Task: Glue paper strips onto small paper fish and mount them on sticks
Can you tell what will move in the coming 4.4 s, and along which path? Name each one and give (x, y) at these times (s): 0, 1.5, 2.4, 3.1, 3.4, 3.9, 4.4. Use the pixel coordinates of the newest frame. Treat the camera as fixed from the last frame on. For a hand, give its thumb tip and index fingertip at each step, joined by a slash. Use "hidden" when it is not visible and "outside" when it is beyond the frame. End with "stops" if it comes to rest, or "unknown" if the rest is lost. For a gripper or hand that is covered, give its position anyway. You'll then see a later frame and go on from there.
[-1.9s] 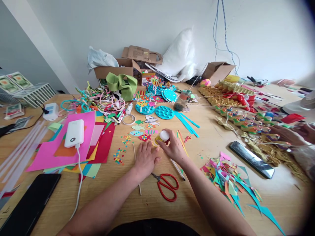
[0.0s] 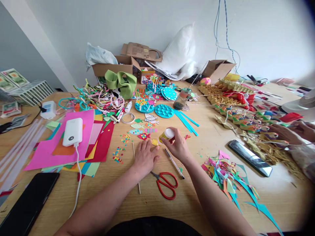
glue bottle with yellow label: (165, 136) (162, 132) (162, 135) (167, 135) (170, 135) (170, 134) (175, 132)
right hand: (163, 139)/(167, 131) (158, 135)/(163, 127) (159, 138)/(163, 130) (164, 138)/(169, 131) (167, 136)/(171, 130) (167, 136)/(171, 131) (174, 133)/(179, 129)

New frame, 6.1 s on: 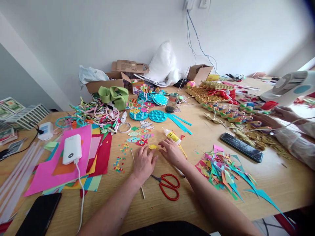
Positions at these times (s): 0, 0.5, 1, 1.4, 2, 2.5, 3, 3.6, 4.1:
small yellow paper fish: (153, 147) (153, 147) (154, 148) (152, 151) (134, 137) (135, 137) (135, 138) (148, 159) (148, 161)
right hand: (160, 149)/(158, 147) (160, 146)/(160, 149) (164, 151)/(160, 151) (164, 156)/(159, 155) (179, 149)/(177, 145) (168, 137)/(167, 137) (162, 144)/(162, 143) (175, 150)/(173, 148) (176, 150)/(174, 149)

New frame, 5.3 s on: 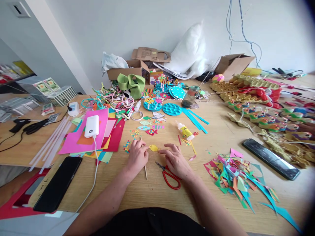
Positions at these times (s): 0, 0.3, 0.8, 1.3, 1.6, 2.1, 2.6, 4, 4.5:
thin wooden stick: (144, 158) (144, 158) (144, 158) (143, 157) (143, 158) (145, 159) (164, 161) (179, 145) (177, 147)
left hand: (144, 150)/(150, 148) (143, 151)/(151, 147) (144, 152)/(151, 151) (145, 150)/(143, 154) (142, 152)/(141, 153) (145, 151)/(145, 155) (164, 152)/(158, 158) (141, 153)/(148, 150) (140, 154)/(148, 150)
right hand: (168, 157)/(159, 154) (167, 157)/(158, 154) (168, 155)/(159, 152) (168, 155)/(159, 153) (170, 155)/(161, 151) (164, 159)/(162, 148) (162, 167)/(154, 157) (174, 153)/(170, 147) (172, 152)/(166, 150)

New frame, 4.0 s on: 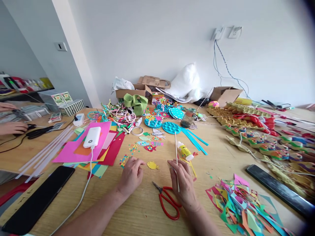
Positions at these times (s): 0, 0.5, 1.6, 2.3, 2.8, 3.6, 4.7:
thin wooden stick: (177, 161) (174, 163) (167, 162) (164, 163) (164, 162) (168, 156) (168, 157)
left hand: (137, 168)/(145, 166) (136, 169)/(144, 166) (137, 170)/(145, 169) (138, 172)/(146, 171) (139, 168)/(145, 165) (147, 165)/(148, 163) (145, 164)/(147, 164)
right hand: (172, 170)/(167, 163) (169, 169)/(163, 166) (167, 171)/(161, 172) (164, 173)/(159, 173) (164, 171)/(158, 171) (165, 166)/(160, 165) (165, 166)/(159, 163)

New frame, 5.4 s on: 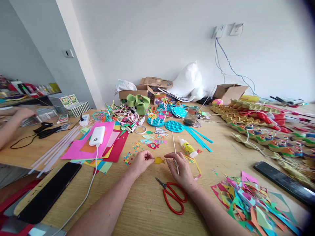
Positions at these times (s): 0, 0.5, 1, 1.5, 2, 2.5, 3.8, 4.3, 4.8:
thin wooden stick: (175, 153) (176, 151) (174, 152) (174, 152) (176, 151) (171, 155) (173, 162) stops
left hand: (154, 160)/(153, 159) (155, 160)/(153, 159) (156, 160)/(153, 159) (155, 159)/(153, 157) (152, 160)/(152, 157) (149, 161)/(151, 161) (148, 162)/(150, 157) (148, 160)/(150, 156) (150, 157)/(151, 152)
right hand: (169, 161)/(166, 158) (168, 161)/(166, 157) (168, 160)/(166, 155) (168, 161)/(165, 156) (171, 158)/(168, 154) (170, 160)/(169, 162) (215, 152)/(212, 147) (205, 159)/(204, 160) (190, 152)/(195, 146)

